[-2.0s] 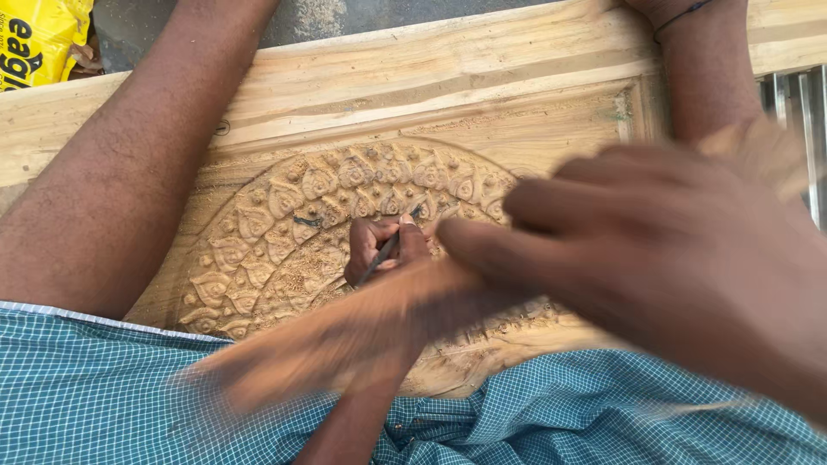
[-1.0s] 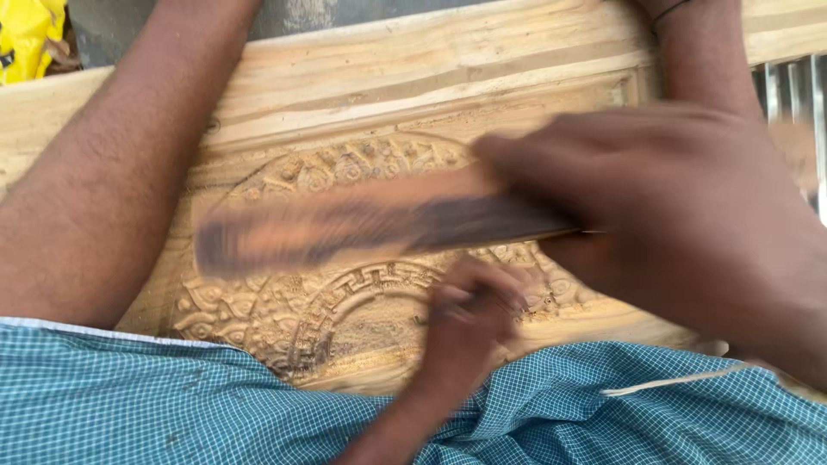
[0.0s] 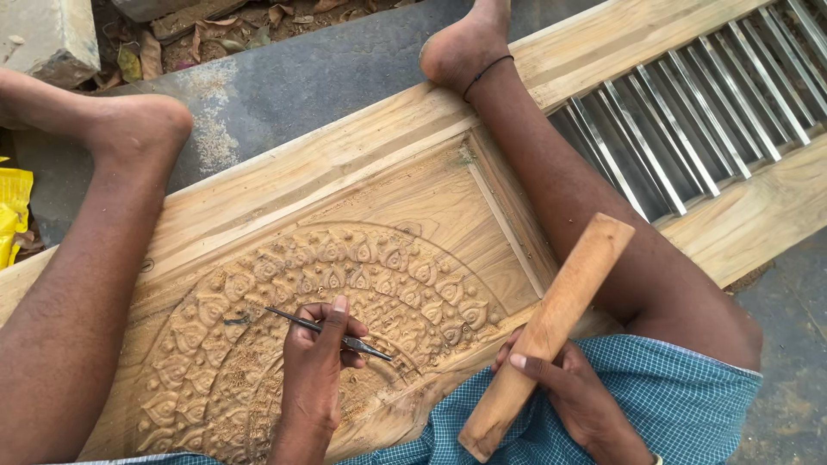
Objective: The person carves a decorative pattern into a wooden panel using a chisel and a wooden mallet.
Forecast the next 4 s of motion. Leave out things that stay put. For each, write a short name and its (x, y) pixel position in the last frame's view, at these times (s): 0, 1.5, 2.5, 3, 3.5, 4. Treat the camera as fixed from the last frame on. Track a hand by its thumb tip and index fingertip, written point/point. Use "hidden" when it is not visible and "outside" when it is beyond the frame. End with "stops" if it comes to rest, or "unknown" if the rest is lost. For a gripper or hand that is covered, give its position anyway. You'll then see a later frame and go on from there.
thin metal chisel: (331, 335) (285, 457) (229, 288) (277, 259) (295, 247) (290, 235)
wooden stick mallet: (548, 336) outside (494, 328) (487, 299) (268, 176) (316, 98)
left hand: (341, 304)/(340, 316) (281, 435)/(305, 423) (261, 292)/(248, 279) (303, 259)/(288, 250) (313, 262)/(301, 248) (310, 256)/(298, 239)
right hand: (519, 362)/(516, 343) outside (487, 364)/(476, 341) (472, 387)/(471, 331) (391, 217)/(354, 160) (324, 152)/(323, 101)

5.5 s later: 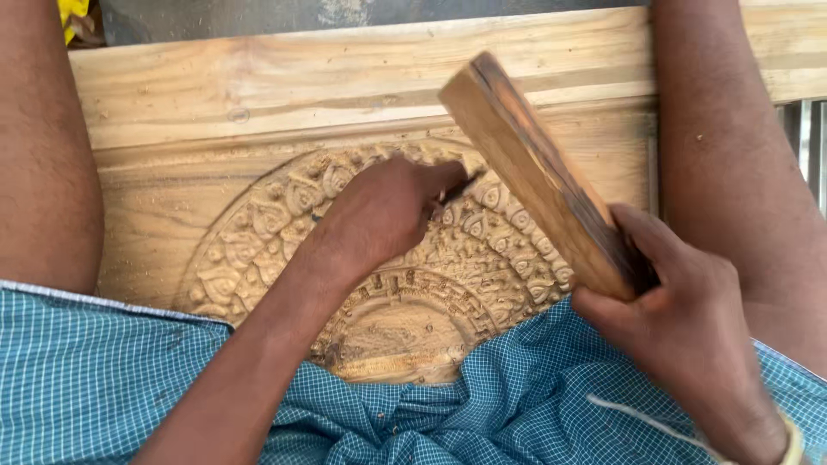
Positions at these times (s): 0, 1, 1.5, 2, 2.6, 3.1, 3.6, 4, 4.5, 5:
thin metal chisel: (457, 190) (473, 180) (474, 164) (463, 154) (440, 145) (420, 157) (354, 168) (277, 142) (285, 144) (289, 146)
wooden stick mallet: (553, 183) (692, 323) (643, 176) (600, 120) (658, 49) (468, 102) (717, 147) (737, 191) (712, 184) (707, 182)
left hand: (439, 201)/(462, 177) (442, 192)/(469, 189) (445, 184)/(471, 169) (434, 190)/(454, 158) (416, 193)/(433, 154) (415, 180)/(418, 144) (380, 207)/(368, 199) (334, 169)/(313, 154) (341, 169)/(321, 150) (340, 169)/(323, 151)
right hand: (594, 288)/(622, 210) (665, 287)/(673, 276) (641, 265)/(659, 230) (646, 195)/(662, 152) (614, 124)/(645, 62) (572, 191)/(551, 89) (618, 233)/(652, 205) (663, 232)/(693, 198) (641, 232)/(668, 203) (637, 231)/(657, 203)

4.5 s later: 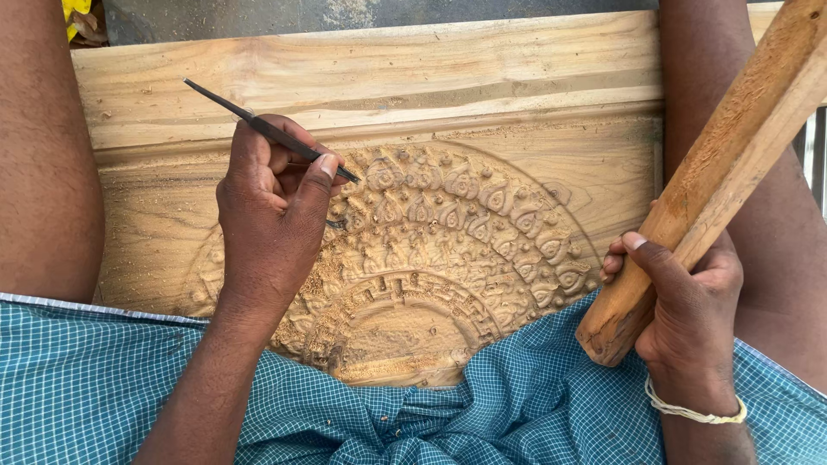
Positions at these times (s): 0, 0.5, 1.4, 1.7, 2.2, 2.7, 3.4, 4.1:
thin metal chisel: (273, 132) (276, 134) (275, 121) (276, 114) (275, 117) (284, 127) (429, 112) (425, 103)
wooden stick mallet: (704, 187) (699, 185) (689, 182) (688, 183) (689, 185) (695, 184) (648, 154) outside
left hand: (328, 159)/(308, 139) (327, 159)/(311, 140) (322, 152)/(317, 132) (325, 152)/(316, 120) (322, 151)/(315, 133) (334, 156)/(317, 136) (436, 126)/(434, 103) (439, 138)/(436, 121)
right hand: (631, 234)/(660, 207) (628, 233)/(650, 206) (618, 232)/(639, 210) (618, 234)/(637, 212) (624, 232)/(642, 213) (627, 235)/(645, 215) (589, 244)/(620, 204) (594, 81)/outside

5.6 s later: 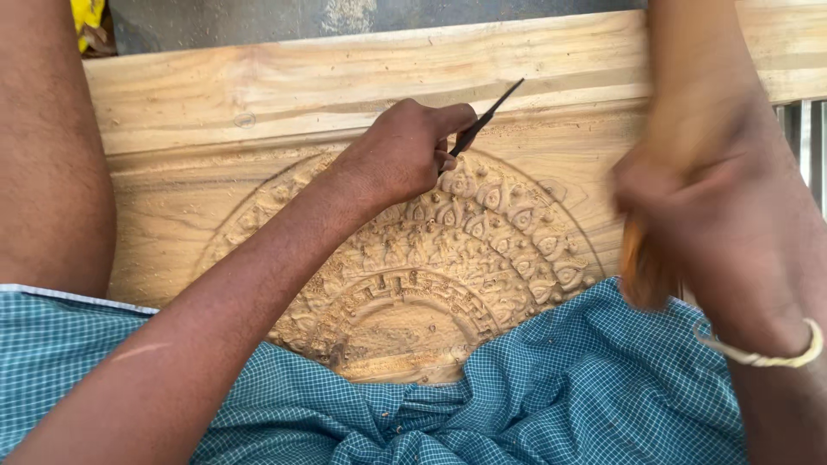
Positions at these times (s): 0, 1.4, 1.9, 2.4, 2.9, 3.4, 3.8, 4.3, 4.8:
thin metal chisel: (477, 127) (468, 104) (469, 116) (467, 111) (440, 99) (410, 107) (384, 135) (369, 228) (382, 226)
wooden stick mallet: (685, 116) (709, 136) (737, 223) (616, 94) (556, 59) (603, 7) (483, 48) (414, 401) (454, 311)
left hand: (449, 159)/(471, 125) (444, 130)/(465, 114) (440, 145)/(459, 127) (447, 145)/(472, 100) (426, 142)/(439, 109) (411, 145)/(411, 122) (407, 153)/(396, 141) (386, 197)/(381, 215) (400, 194)/(391, 198)
right hand: (617, 181)/(646, 159) (610, 217)/(640, 202) (718, 168)/(717, 176) (682, 179)/(714, 174) (641, 120)/(664, 47) (584, 94)/(579, 5) (625, 150)/(640, 74) (487, 372)/(501, 319) (509, 349)/(506, 299)

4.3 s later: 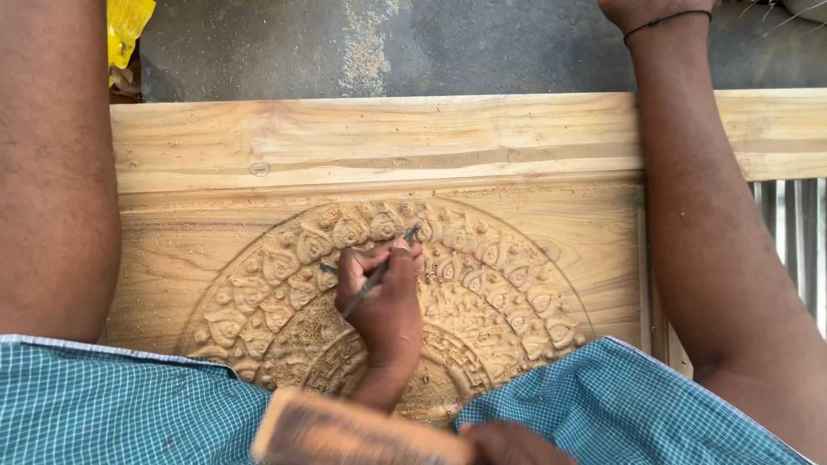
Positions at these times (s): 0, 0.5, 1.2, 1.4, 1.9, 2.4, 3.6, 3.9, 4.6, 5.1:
thin metal chisel: (380, 271) (393, 271) (402, 257) (408, 260) (397, 191) (359, 192) (463, 177) (465, 167) (476, 175) (500, 187)
wooden stick mallet: (407, 447) (456, 359) (415, 397) (448, 369) (645, 287) (586, 279) (663, 143) (673, 88) (569, 86) (568, 139)
left hand: (399, 244)/(393, 260) (413, 243)/(404, 246) (419, 230)/(411, 241) (434, 234)/(413, 237) (411, 198)/(405, 187) (397, 194)/(379, 186) (470, 199)/(468, 184) (471, 201)/(468, 182) (475, 206)/(478, 177) (480, 217)/(499, 179)
right hand: (479, 423)/(496, 372) (505, 402)/(507, 353) (482, 389)/(466, 330) (484, 414)/(479, 344) (582, 358)/(594, 323) (535, 349)/(562, 321) (621, 242)/(657, 176) (626, 182)/(615, 118) (598, 168)/(602, 107) (611, 216)/(642, 148)

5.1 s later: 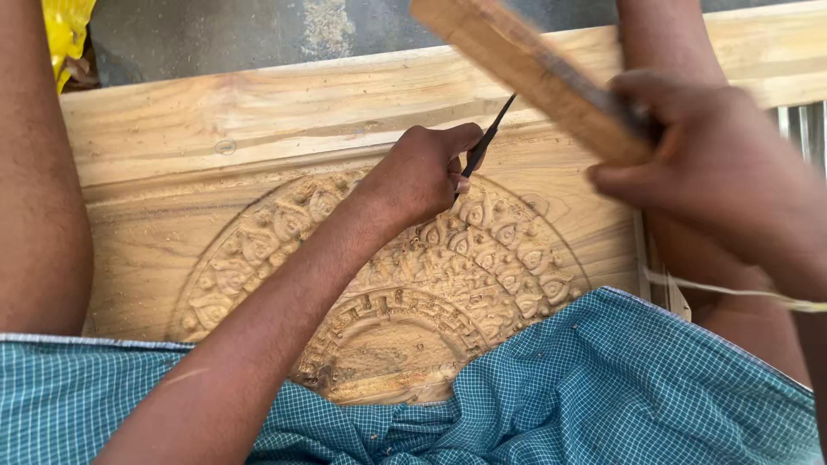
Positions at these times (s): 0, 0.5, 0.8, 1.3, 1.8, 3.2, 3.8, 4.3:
thin metal chisel: (482, 145) (496, 166) (495, 181) (491, 139) (501, 160) (468, 116) (437, 134) (395, 222)
wooden stick mallet: (549, 80) (564, 142) (565, 167) (627, 181) (705, 267) (747, 59) (556, 69) (462, 96)
left hand: (464, 180)/(481, 135) (458, 186)/(487, 170) (468, 187)/(489, 181) (466, 162)/(482, 152) (461, 186)/(485, 168) (444, 164)/(462, 130) (435, 165)/(440, 137) (419, 198)/(411, 206)
right hand: (604, 162)/(634, 78) (597, 223)/(638, 175) (570, 264)/(612, 219) (569, 266)/(613, 230) (650, 234)/(706, 189) (624, 149)/(661, 108) (560, 120)/(591, 16) (565, 207)/(587, 120)

